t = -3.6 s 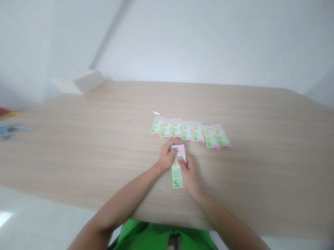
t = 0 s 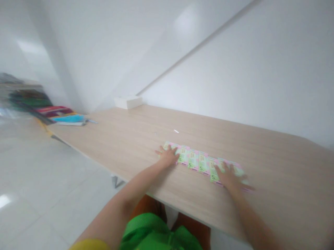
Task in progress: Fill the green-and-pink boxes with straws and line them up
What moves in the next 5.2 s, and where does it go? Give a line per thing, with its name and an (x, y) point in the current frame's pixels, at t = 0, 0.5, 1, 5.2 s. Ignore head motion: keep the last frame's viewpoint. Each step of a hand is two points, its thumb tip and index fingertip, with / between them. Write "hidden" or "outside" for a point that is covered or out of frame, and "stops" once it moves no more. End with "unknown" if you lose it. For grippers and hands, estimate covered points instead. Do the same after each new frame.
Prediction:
green-and-pink box: (238, 173) (235, 171) (233, 169) (232, 167)
left hand: (179, 154)/(177, 147) (156, 137)/(155, 135) (160, 132)/(155, 130) (159, 144)/(159, 141)

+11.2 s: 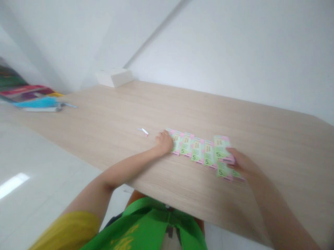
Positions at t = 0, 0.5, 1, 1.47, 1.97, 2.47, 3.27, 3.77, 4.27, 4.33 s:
green-and-pink box: (222, 149) (179, 139) (170, 139) (172, 138) (170, 139) (170, 139) (170, 140) (170, 137) stops
green-and-pink box: (176, 142) (169, 140) hidden hidden hidden hidden hidden hidden hidden hidden
green-and-pink box: (186, 144) (186, 144) (186, 144) (186, 144) (186, 144) (180, 145) (182, 136) (180, 139) (179, 142) (179, 142)
left hand: (170, 139)/(166, 133) (176, 151)/(166, 139) (173, 155)/(160, 135) (170, 151)/(168, 132) (172, 152)/(170, 144) (173, 154)/(170, 144) (176, 156)/(170, 143) (173, 154)/(176, 143) (176, 156)/(176, 142) (175, 153)/(176, 142)
right hand: (219, 149)/(215, 153) (181, 141)/(184, 145) (169, 146)/(169, 144) (177, 134)/(174, 129) (177, 133)/(175, 133) (178, 146)/(183, 133) (177, 153)/(185, 135) unknown

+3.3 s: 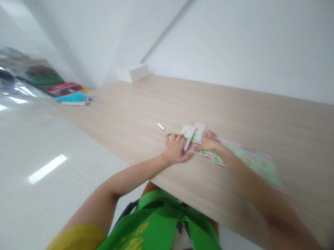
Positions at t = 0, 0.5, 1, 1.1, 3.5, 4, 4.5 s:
green-and-pink box: (187, 136) (187, 133) (186, 134) (186, 133) (196, 123) (195, 124) (194, 127)
green-and-pink box: (199, 133) (197, 136) (196, 139) (196, 139) (201, 134) stops
left hand: (193, 154)/(187, 140) (189, 152)/(193, 140) (193, 153)/(192, 139) (192, 150)/(192, 139) (187, 135)/(189, 121) (187, 136)/(191, 122) (192, 140)/(188, 120)

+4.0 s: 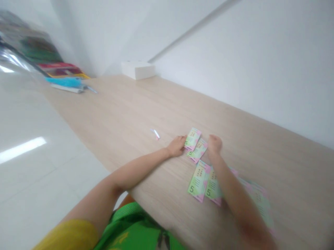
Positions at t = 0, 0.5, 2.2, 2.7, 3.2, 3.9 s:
left hand: (182, 149)/(189, 135) (186, 155)/(186, 132) (189, 143)/(186, 133) (190, 147)/(190, 142) (200, 146)/(186, 131) (195, 142)/(185, 131)
right hand: (209, 138)/(207, 137) (210, 147)/(210, 145) unknown

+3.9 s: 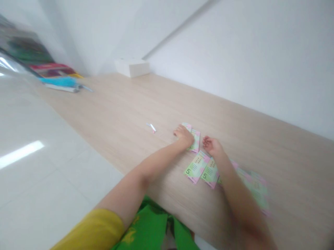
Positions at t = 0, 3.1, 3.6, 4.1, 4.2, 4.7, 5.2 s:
green-and-pink box: (195, 141) (192, 150) stops
green-and-pink box: (197, 167) hidden (195, 138) stops
green-and-pink box: (211, 173) (211, 173) (211, 173) (218, 163) (214, 155) (208, 146) (205, 145)
green-and-pink box: (230, 165) (230, 165) (230, 165) (230, 165) (230, 165) (230, 165) (245, 185)
left hand: (190, 133)/(180, 124) (186, 128)/(185, 125) (205, 143)/(206, 141) (214, 177)/(215, 171) (213, 167)/(217, 163) (208, 161)/(209, 158) (233, 205)/(242, 180)

